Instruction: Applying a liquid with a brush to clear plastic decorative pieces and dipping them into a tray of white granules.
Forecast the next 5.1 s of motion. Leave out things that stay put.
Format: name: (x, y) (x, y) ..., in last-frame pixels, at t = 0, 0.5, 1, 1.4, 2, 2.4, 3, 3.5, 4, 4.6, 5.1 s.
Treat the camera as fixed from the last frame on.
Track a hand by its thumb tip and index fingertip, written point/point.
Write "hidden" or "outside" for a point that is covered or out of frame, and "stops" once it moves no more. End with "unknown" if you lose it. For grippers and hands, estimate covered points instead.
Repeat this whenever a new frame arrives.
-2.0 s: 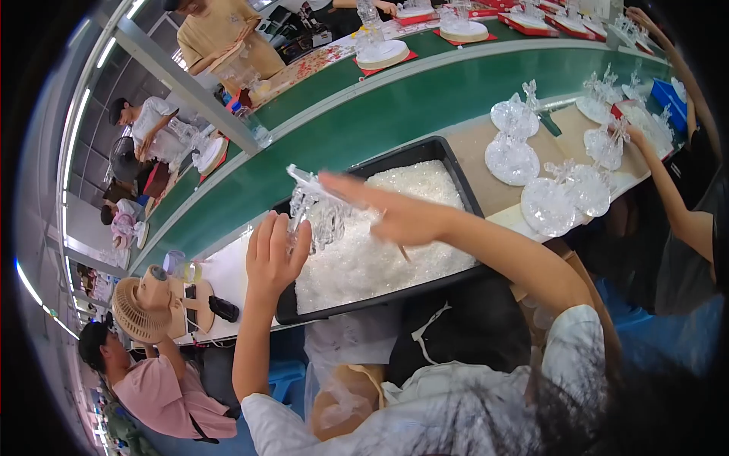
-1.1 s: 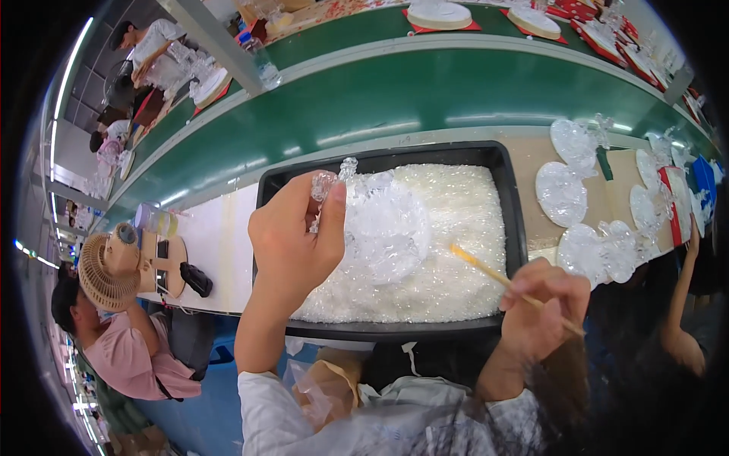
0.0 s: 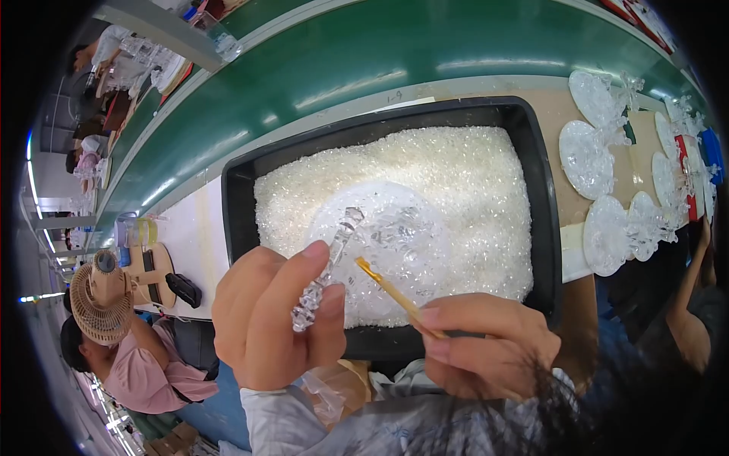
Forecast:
clear plastic ornament with cross and round base: (378, 251) (376, 261) (373, 276) (361, 286) (353, 287) (357, 294) (358, 294) (363, 287) (365, 280) (360, 279) (366, 283)
small wooden-handled paintbrush: (412, 310) (429, 296) (435, 302) (443, 315) (449, 305) (440, 304) (450, 307) (443, 325) (445, 332) (453, 324) (455, 331)
left hand: (330, 271)/(314, 242) (306, 265)/(288, 243) (294, 265)/(278, 224) (292, 262)/(287, 223) (296, 249)/(292, 218) (300, 258)/(296, 227) (298, 259)/(293, 226) (311, 279)/(285, 252) (316, 279)/(295, 252) (321, 290)/(299, 265) (315, 300)/(295, 270)
right hand: (425, 346)/(439, 342) (433, 335)/(446, 335) (434, 335)/(450, 323) (431, 331)/(453, 329) (444, 327)/(461, 334) (440, 327)/(451, 333) (452, 341)/(465, 343) (458, 362)/(482, 361) (453, 367)/(476, 362) (451, 362)/(469, 356) (457, 361)/(473, 364)

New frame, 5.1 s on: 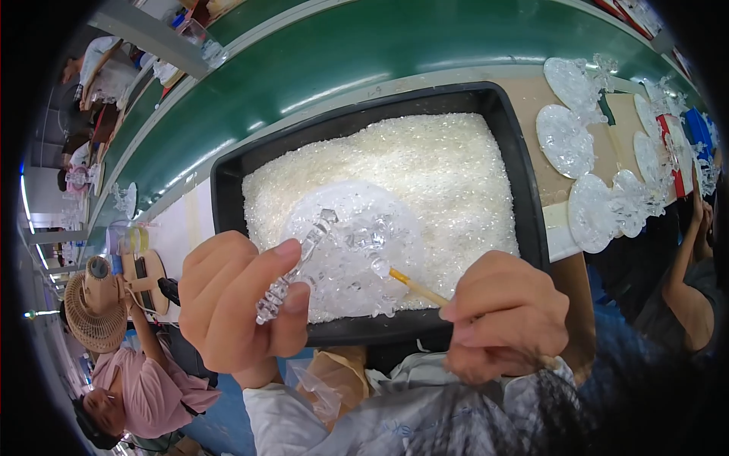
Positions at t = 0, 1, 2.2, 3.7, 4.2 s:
clear plastic ornament with cross and round base: (351, 251) (346, 249) (349, 249) (341, 283) (341, 292)
small wooden-handled paintbrush: (444, 302) (445, 300) (459, 309) (491, 323) (489, 331)
left hand: (301, 271)/(281, 239) (300, 268)/(281, 237) (299, 261)/(283, 234) (257, 356)/(222, 297) (244, 370)/(209, 336)
right hand: (449, 336)/(466, 333) (450, 332)/(466, 335) (465, 323)/(473, 327) (507, 352)/(544, 340) (518, 357)/(540, 352)

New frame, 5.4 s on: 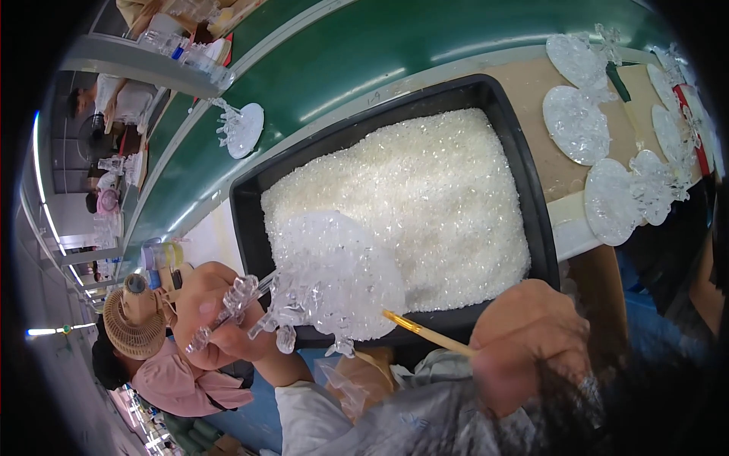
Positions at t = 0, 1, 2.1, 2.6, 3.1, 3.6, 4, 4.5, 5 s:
clear plastic ornament with cross and round base: (328, 282) (302, 275) (270, 264) (274, 268) (283, 267) (279, 269) (286, 274) (294, 272) (306, 257)
small wooden-handled paintbrush: (456, 345) (461, 339) (384, 338) (374, 347) (371, 345) (382, 349) (373, 353) (355, 347) (385, 345)
left hand: (214, 346)/(203, 303) (226, 252)/(214, 232) (269, 295)/(227, 267) (271, 306)/(226, 293) (259, 273)/(224, 262) (240, 249)/(227, 232) (239, 234)/(225, 218) (237, 225)/(224, 210) (239, 228)/(228, 208)
right hand: (477, 364)/(496, 367) (469, 388)/(518, 360) (391, 370)/(386, 370) (386, 373)/(386, 372) (374, 385)/(372, 379) (393, 374)/(401, 380) (383, 370)/(385, 378) (373, 360)/(368, 369) (388, 369)/(399, 384)

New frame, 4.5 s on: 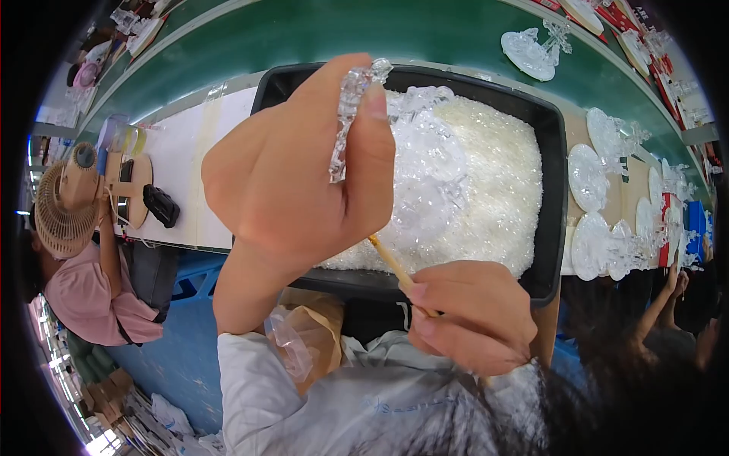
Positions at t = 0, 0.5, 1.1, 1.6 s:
clear plastic ornament with cross and round base: (408, 171) (411, 164) (423, 149) (433, 25)
small wooden-handled paintbrush: (412, 287) (456, 287) (441, 303) (517, 275)
left hand: (366, 86)/(357, 61) (351, 93)/(348, 65) (359, 88)/(353, 58) outside
right hand: (423, 307)/(433, 313) (432, 321)/(483, 327) (443, 322)/(458, 335) (504, 297)/(518, 298)

